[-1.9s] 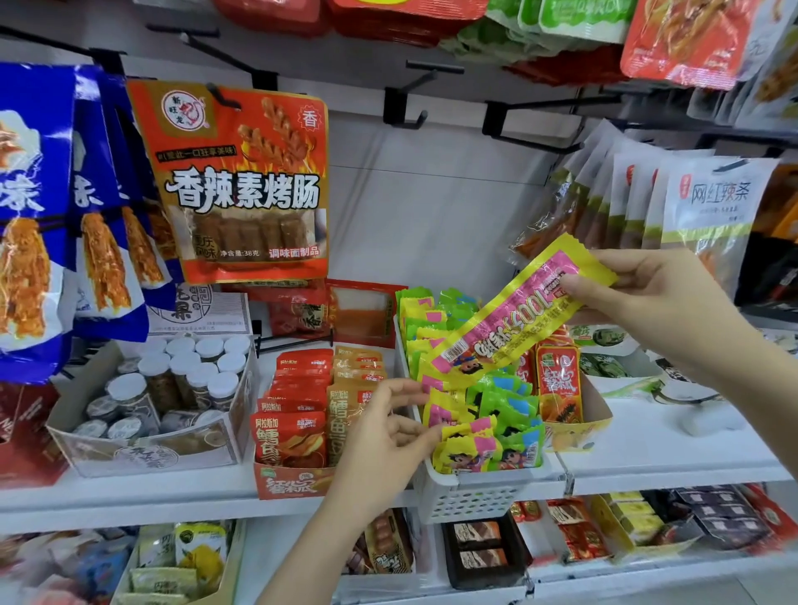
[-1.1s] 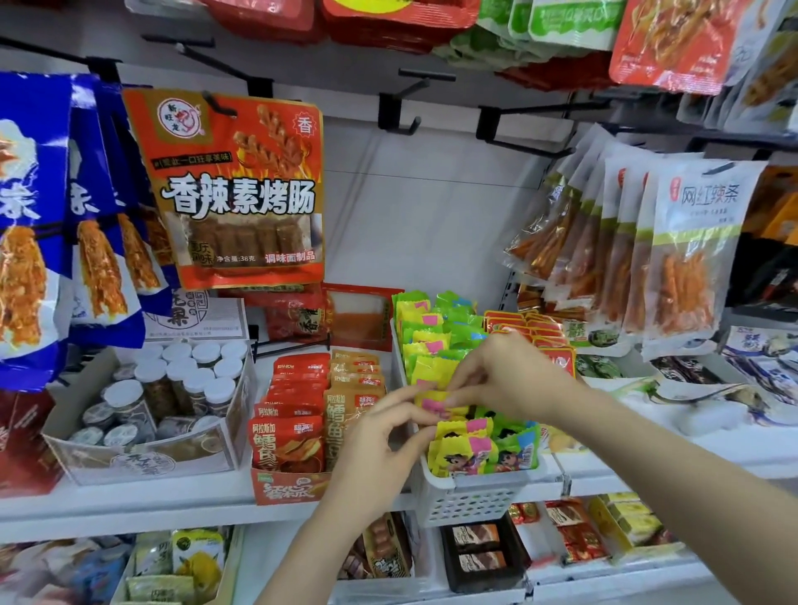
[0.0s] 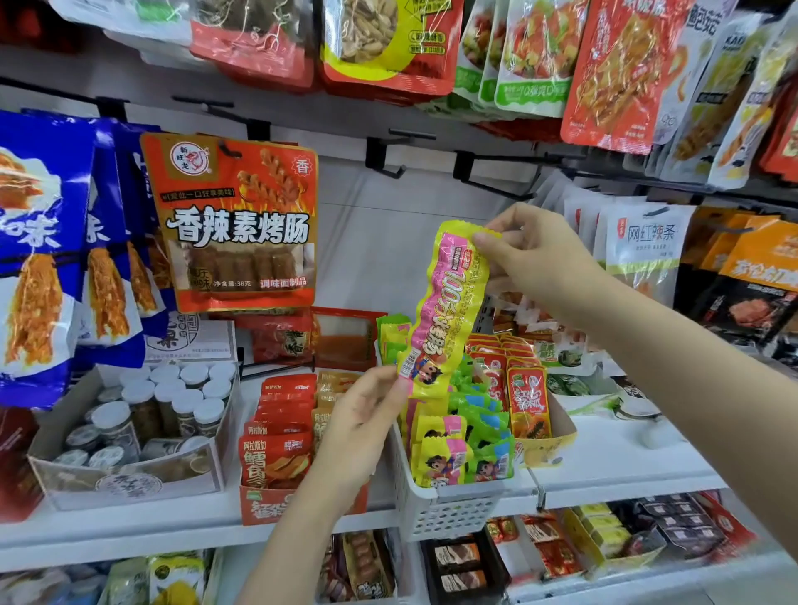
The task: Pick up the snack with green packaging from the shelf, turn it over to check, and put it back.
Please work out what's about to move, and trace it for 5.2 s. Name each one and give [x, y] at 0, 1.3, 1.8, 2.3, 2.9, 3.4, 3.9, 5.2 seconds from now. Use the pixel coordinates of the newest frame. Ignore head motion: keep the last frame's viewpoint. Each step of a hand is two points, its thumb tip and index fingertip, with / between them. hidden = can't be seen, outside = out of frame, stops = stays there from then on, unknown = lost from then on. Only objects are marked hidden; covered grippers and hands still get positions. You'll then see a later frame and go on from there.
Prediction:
yellow and pink sausage snack packet: [445, 308] [436, 326] [446, 313] [441, 313] [498, 308] [459, 354] [419, 402] hidden
left hand: [405, 383]/[414, 370] [435, 400]/[407, 355] [393, 357]/[445, 364] [403, 376]/[396, 352] [412, 415]/[417, 375] [391, 443]/[428, 430] [396, 432]/[428, 422] [402, 406]/[402, 376]
right hand: [475, 233]/[481, 238] [466, 269]/[445, 269] [477, 253]/[455, 251] [486, 256]/[464, 277] [531, 271]/[523, 274] [477, 308]/[478, 317] [415, 399]/[431, 412] [491, 213]/[499, 211]

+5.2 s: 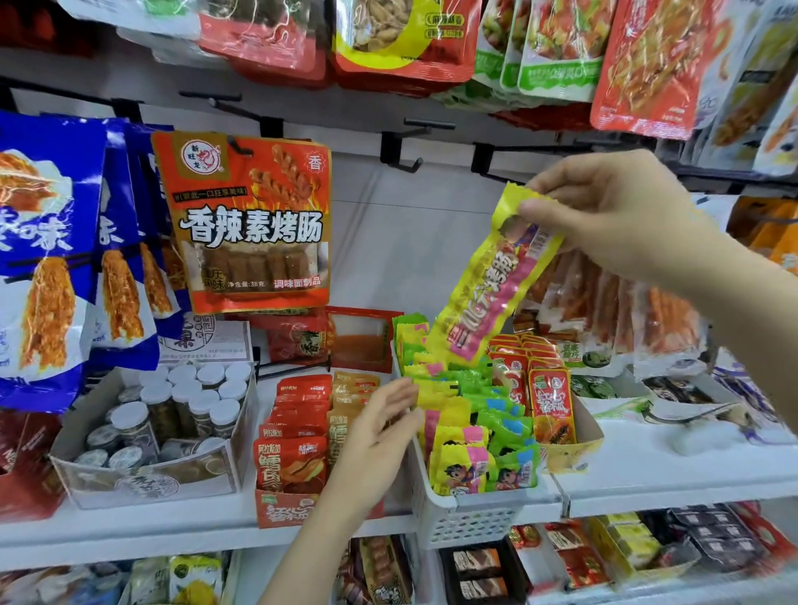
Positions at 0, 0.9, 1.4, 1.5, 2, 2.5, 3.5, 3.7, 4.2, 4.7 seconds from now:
yellow and pink sausage snack packet: [496, 277] [455, 333] [450, 327] [451, 327] [449, 342] [443, 327] [501, 318] [469, 365] [436, 409] [443, 408]
left hand: [420, 410]/[419, 379] [414, 375]/[461, 381] [443, 409]/[418, 370] [443, 412]/[419, 368] [444, 393]/[450, 375] [425, 395]/[408, 353] [476, 485]/[452, 424] [476, 483]/[450, 420] [471, 479]/[444, 431] [470, 465]/[446, 423]
right hand: [515, 207]/[523, 205] [486, 243]/[471, 245] [493, 265]/[481, 236] [496, 264]/[481, 235] [480, 265]/[466, 247] [468, 276]/[467, 268] [529, 279]/[541, 279] [467, 327]/[485, 325] [429, 405]/[434, 403] [437, 388]/[446, 373]

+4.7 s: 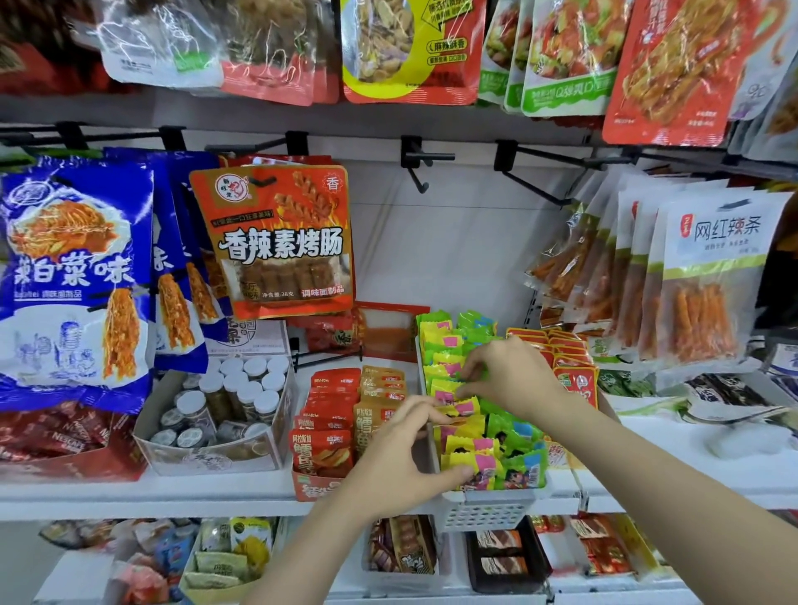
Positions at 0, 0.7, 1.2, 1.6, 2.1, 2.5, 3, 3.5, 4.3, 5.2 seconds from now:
yellow and pink sausage snack packet: [446, 388] [505, 315] [486, 335] [499, 331] [488, 339] [479, 337] [482, 336] [507, 295] [475, 367] [447, 402]
left hand: [475, 468]/[457, 426] [446, 382]/[434, 367] [449, 389]/[437, 404] [469, 402]/[481, 397] [469, 422]/[447, 376] [424, 371]/[485, 391] [445, 392]/[442, 385] [457, 394]/[440, 356] [490, 446]/[464, 402] [469, 436]/[466, 414]
right hand: [452, 389]/[462, 375] [530, 256]/[537, 258] [527, 260]/[531, 266] [521, 260]/[510, 262] [528, 265]/[512, 269] [525, 257]/[504, 254] [537, 252]/[518, 257] [538, 274]/[548, 259] [474, 344]/[480, 324] [446, 401]/[445, 392]

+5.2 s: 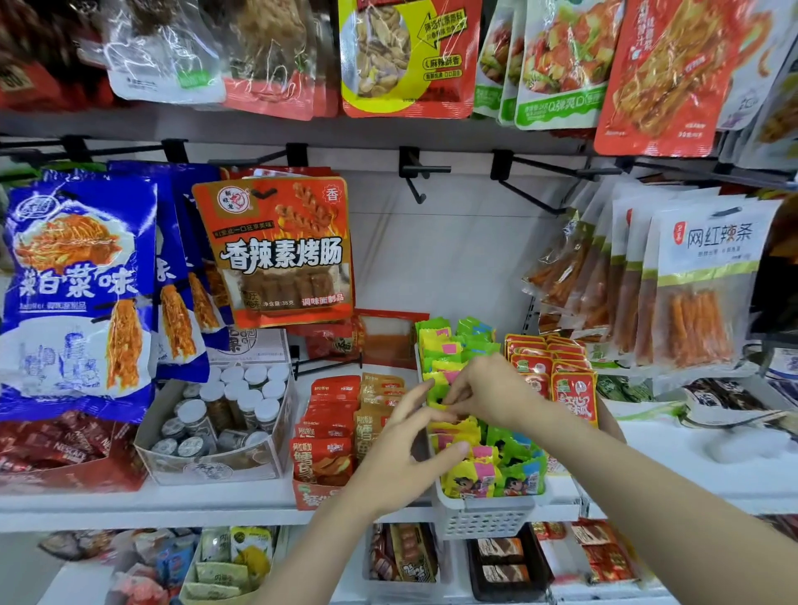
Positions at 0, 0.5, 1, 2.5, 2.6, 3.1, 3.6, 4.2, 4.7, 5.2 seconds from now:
green and blue sausage snack packet: hidden [443, 391] [469, 370] [463, 344] [471, 343] [470, 334] [470, 333] [506, 317] [505, 317] [481, 369]
left hand: [468, 443]/[465, 420] [468, 442]/[460, 413] [471, 437]/[460, 410] [451, 404]/[437, 370] [461, 419]/[444, 366] [450, 380]/[462, 372] [435, 375]/[437, 363] [468, 417]/[459, 390] [469, 400]/[464, 418] [466, 430]/[466, 411]
right hand: [446, 408]/[445, 399] [449, 397]/[449, 380] [476, 337]/[479, 335] [509, 264]/[489, 265] [505, 280]/[497, 260] [511, 271]/[500, 254] [503, 279]/[496, 289] [541, 296]/[539, 278] [537, 300]/[532, 278] [486, 342]/[493, 336]

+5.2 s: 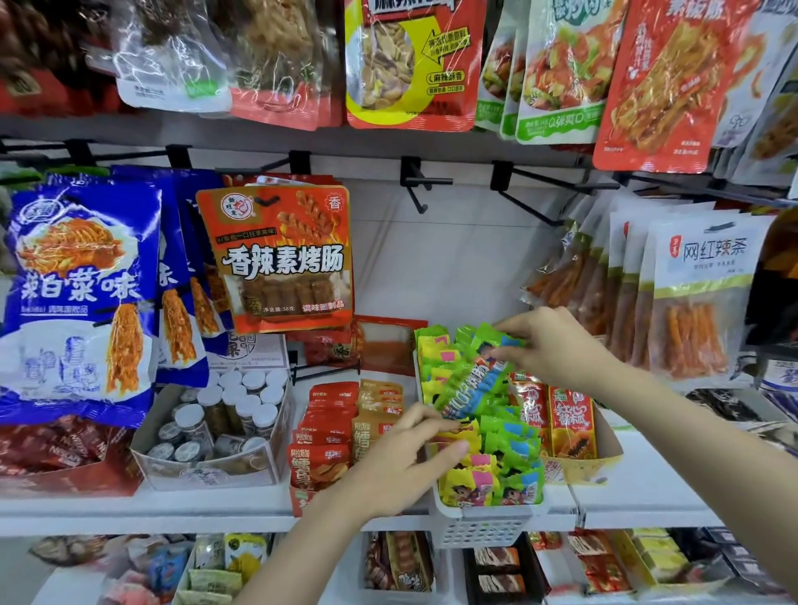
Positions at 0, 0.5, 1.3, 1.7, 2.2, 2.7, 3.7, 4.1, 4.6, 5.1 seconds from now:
green and blue sausage snack packet: [479, 378] [446, 401] hidden hidden hidden hidden hidden hidden hidden hidden
yellow and pink sausage snack packet: hidden hidden [439, 381] [468, 342] [507, 334] [482, 341] [472, 349] [453, 356] [504, 311] [479, 341]
left hand: [463, 439]/[463, 420] [456, 433]/[450, 411] [466, 410]/[449, 421] [464, 413]/[453, 400] [482, 414]/[464, 374] [406, 380]/[472, 399] [420, 387]/[465, 394] [430, 406]/[409, 374] [432, 396]/[423, 374] [458, 411]/[451, 404]
right hand: [484, 351]/[491, 344] [449, 395]/[451, 381] [439, 387]/[438, 375] [489, 304]/[498, 304] [548, 271]/[554, 277] [532, 267]/[537, 268] [505, 304]/[497, 256] [524, 267]/[485, 276] [526, 293]/[523, 276] [497, 319]/[501, 309]

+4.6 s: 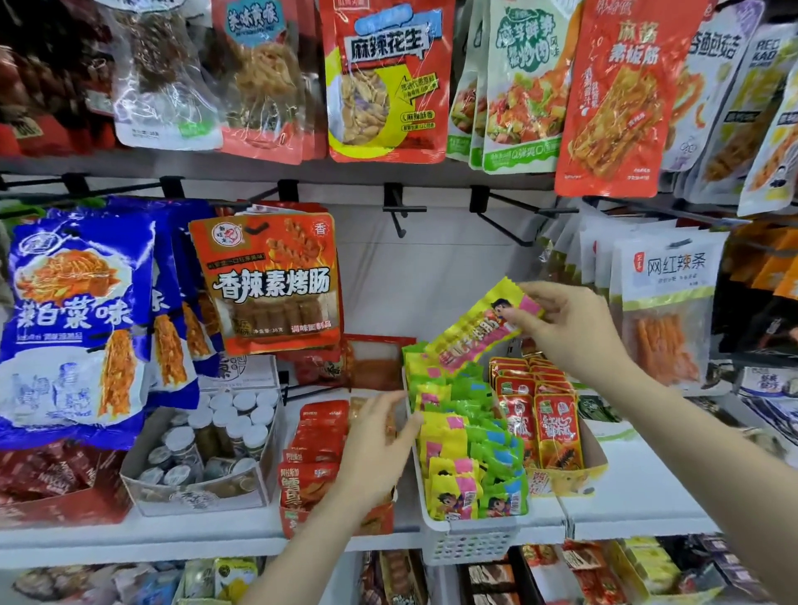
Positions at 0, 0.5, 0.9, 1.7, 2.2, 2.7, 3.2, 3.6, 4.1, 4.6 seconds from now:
yellow and pink sausage snack packet: [483, 327] [461, 356] [427, 399] hidden hidden hidden hidden hidden hidden hidden
yellow and pink sausage snack packet: hidden hidden hidden [429, 392] [451, 347] [466, 353] [456, 350] [450, 350] [451, 354] [451, 364]
left hand: [418, 411]/[410, 390] [442, 425]/[438, 419] [440, 433]/[431, 425] [435, 434]/[432, 424] [439, 413]/[439, 410] [456, 424]/[441, 382] [426, 415]/[414, 414] [425, 400]/[425, 391] [437, 418]/[420, 387] [436, 407]/[442, 386]
right hand: [502, 310]/[499, 294] [478, 335]/[480, 325] [421, 402]/[423, 388] [427, 392]/[435, 380] [459, 312]/[469, 307] [481, 283]/[492, 284] [489, 282]/[496, 282] [494, 276]/[477, 277] [488, 315]/[475, 272] [493, 298]/[464, 285]

